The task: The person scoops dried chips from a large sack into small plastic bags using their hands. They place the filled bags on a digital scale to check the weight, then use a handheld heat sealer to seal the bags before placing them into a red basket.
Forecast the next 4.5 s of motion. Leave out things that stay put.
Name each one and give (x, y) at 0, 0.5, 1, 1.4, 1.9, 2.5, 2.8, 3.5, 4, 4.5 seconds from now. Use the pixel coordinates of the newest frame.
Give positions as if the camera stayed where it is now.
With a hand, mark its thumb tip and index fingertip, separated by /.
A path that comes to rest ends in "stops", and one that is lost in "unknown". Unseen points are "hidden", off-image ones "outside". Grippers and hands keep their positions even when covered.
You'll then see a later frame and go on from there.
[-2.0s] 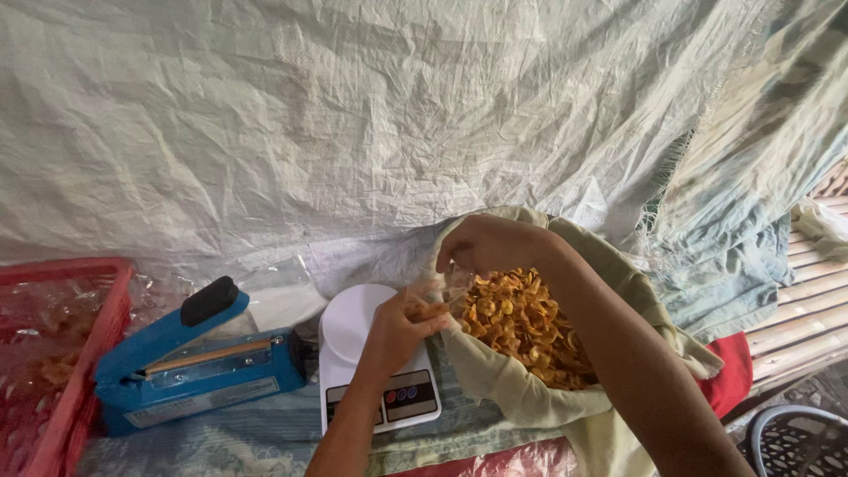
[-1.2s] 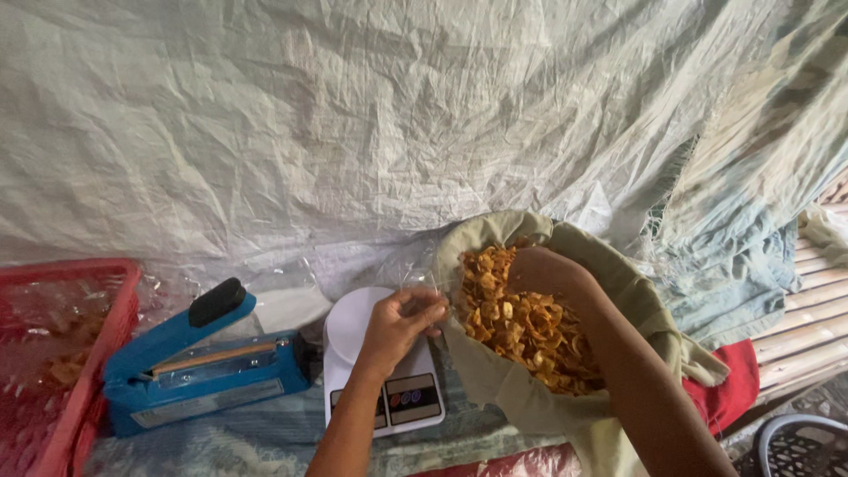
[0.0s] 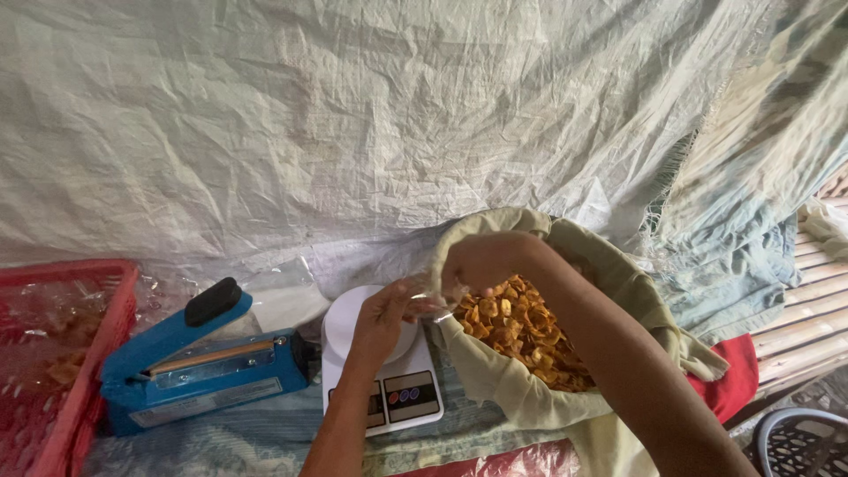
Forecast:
small clear plastic bag of chips: (427, 299) (443, 285) (445, 288) (447, 287) (450, 290) (450, 287) (451, 287) (449, 289) (452, 298) (446, 297)
left hand: (409, 287)/(426, 280) (434, 297)/(437, 288) (433, 297)/(438, 289) (435, 295)/(439, 288) (437, 298)/(441, 290) (441, 300)/(445, 292) (442, 300)/(446, 293) (443, 306)/(446, 292) (450, 315)/(450, 299) (449, 312)/(447, 306)
right hand: (466, 284)/(444, 292) (504, 291)/(492, 265) (515, 319)/(502, 268) (544, 372)/(514, 294) (543, 341)/(526, 295) (518, 278)/(515, 265) (523, 376)/(520, 376) (511, 265)/(509, 264) (458, 266)/(458, 263) (465, 248)/(431, 237)

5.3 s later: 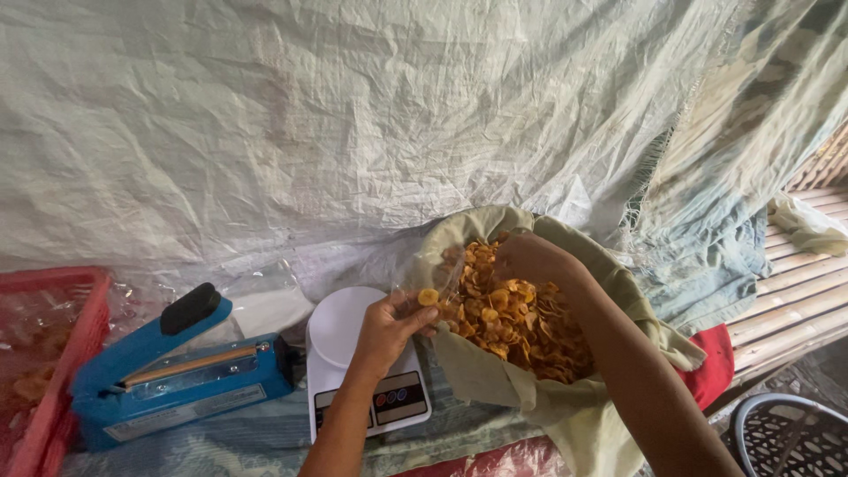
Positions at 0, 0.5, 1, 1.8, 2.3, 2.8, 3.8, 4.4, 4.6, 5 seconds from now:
left hand: (432, 310)/(433, 299) (433, 315)/(432, 298) (438, 323)/(434, 294) (434, 313)/(430, 295) (436, 316)/(431, 298) (440, 322)/(435, 289) (429, 309)/(429, 300) (427, 311)/(422, 291) (431, 314)/(423, 288) (420, 304)/(416, 285)
right hand: (498, 279)/(496, 273) (501, 268)/(506, 268) (434, 280)/(435, 276) (506, 271)/(497, 259) (487, 230)/(494, 222) (435, 272)/(407, 277) (509, 279)/(508, 277) (439, 261)/(429, 259) (445, 249)/(418, 253) (479, 229)/(475, 231)

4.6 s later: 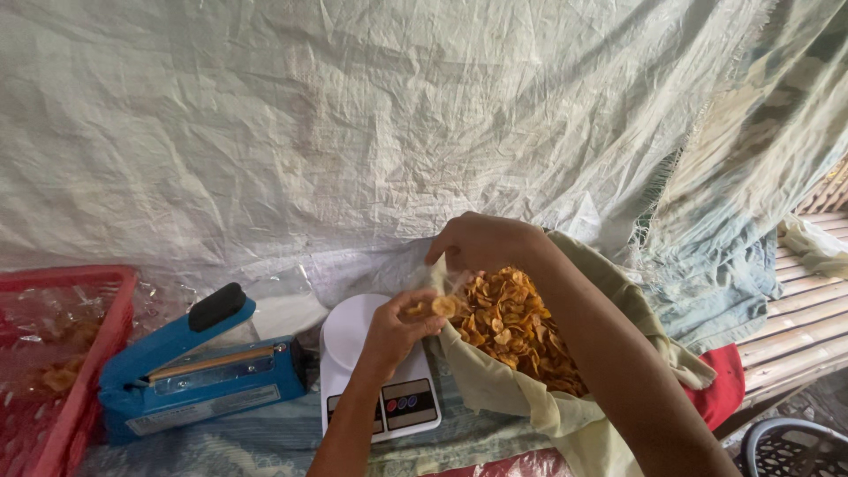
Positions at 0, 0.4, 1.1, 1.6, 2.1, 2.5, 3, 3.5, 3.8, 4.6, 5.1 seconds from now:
right hand: (459, 259)/(432, 262) (492, 241)/(487, 242) (550, 312)/(552, 306) (516, 234)/(514, 231) (435, 281)/(425, 280) (449, 268)/(432, 272) (503, 295)/(510, 285) (535, 274)/(531, 270) (553, 295)/(557, 295) (454, 290)/(437, 282) (480, 230)/(469, 226)

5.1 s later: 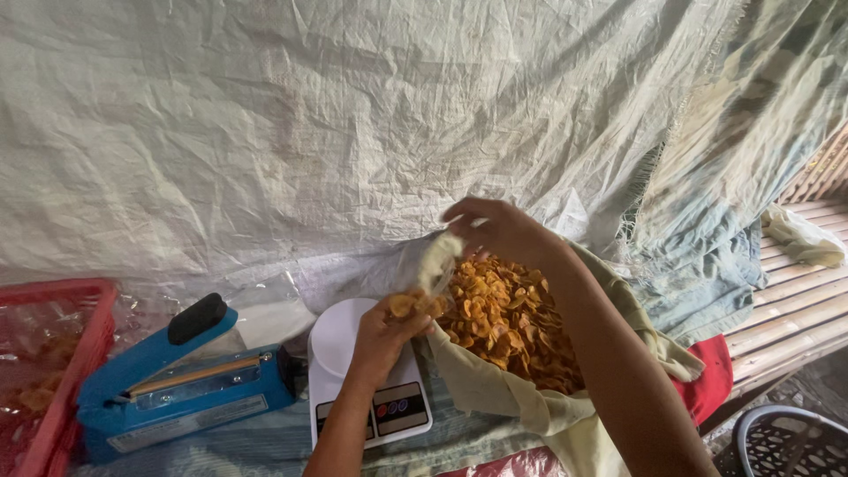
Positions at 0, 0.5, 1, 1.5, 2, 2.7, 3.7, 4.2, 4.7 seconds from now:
right hand: (461, 233)/(450, 230) (508, 283)/(509, 281) (450, 247)/(453, 240) (434, 270)/(423, 273) (505, 321)/(502, 285) (489, 317)/(504, 278) (515, 270)/(497, 256) (503, 269)/(511, 265) (504, 256)/(506, 256)

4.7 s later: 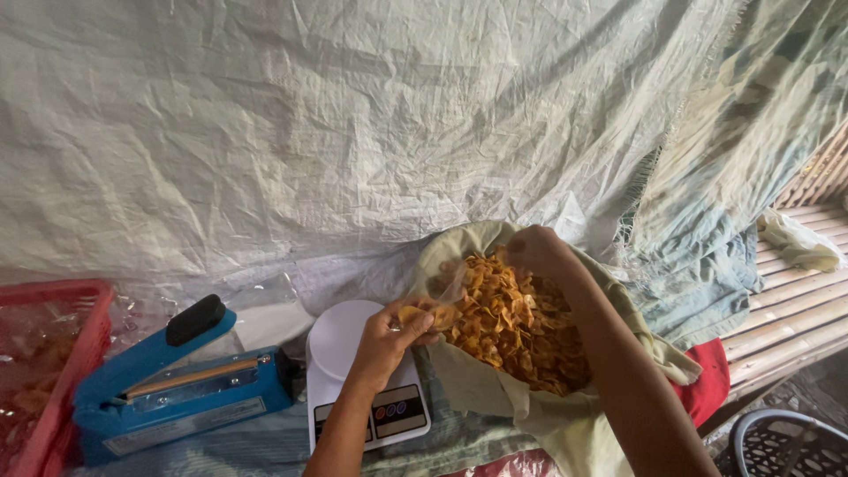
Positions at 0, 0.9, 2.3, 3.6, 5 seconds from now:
small clear plastic bag of chips: (432, 307) (430, 303) (431, 309) (415, 300) (419, 299)
left hand: (427, 316)/(430, 301) (424, 314)/(425, 301) (438, 335)/(426, 303) (418, 313)/(417, 295) (425, 315)/(423, 307)
right hand: (505, 258)/(507, 258) (454, 232)/(447, 233) (435, 268)/(424, 267) (486, 291)/(487, 285) (507, 327)/(490, 273)

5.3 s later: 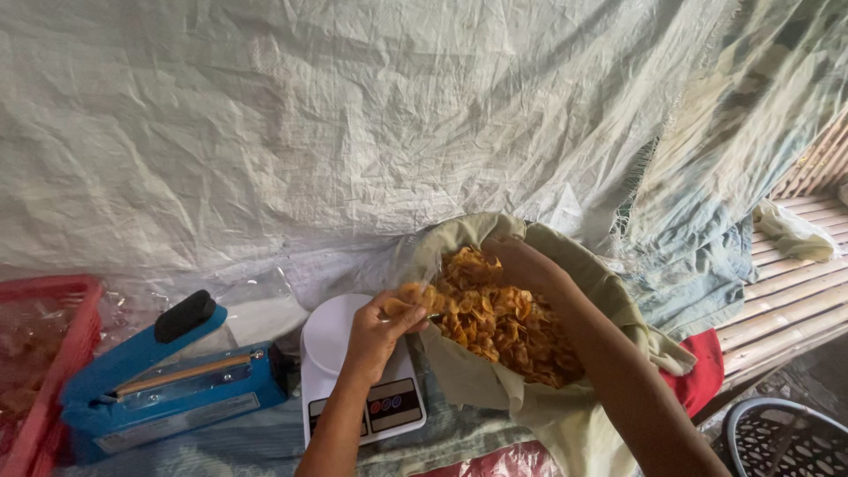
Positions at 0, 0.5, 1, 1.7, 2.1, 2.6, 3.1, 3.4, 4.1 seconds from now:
small clear plastic bag of chips: (415, 294) (415, 297) (421, 299) (430, 302) (422, 295) (424, 299) (431, 300) (430, 299) (422, 297)
left hand: (421, 308)/(417, 309) (418, 310)/(418, 295) (425, 314)/(423, 300) (432, 325)/(428, 295) (421, 309)/(423, 294) (422, 312)/(422, 295) (427, 316)/(421, 293) (425, 317)/(423, 296) (422, 311)/(416, 286)
right hand: (484, 284)/(484, 260) (496, 273)/(496, 265) (489, 233)/(489, 233) (433, 270)/(424, 267) (499, 274)/(511, 276) (521, 275)/(522, 275) (480, 229)/(474, 226) (446, 273)/(434, 273) (492, 278)/(497, 271)

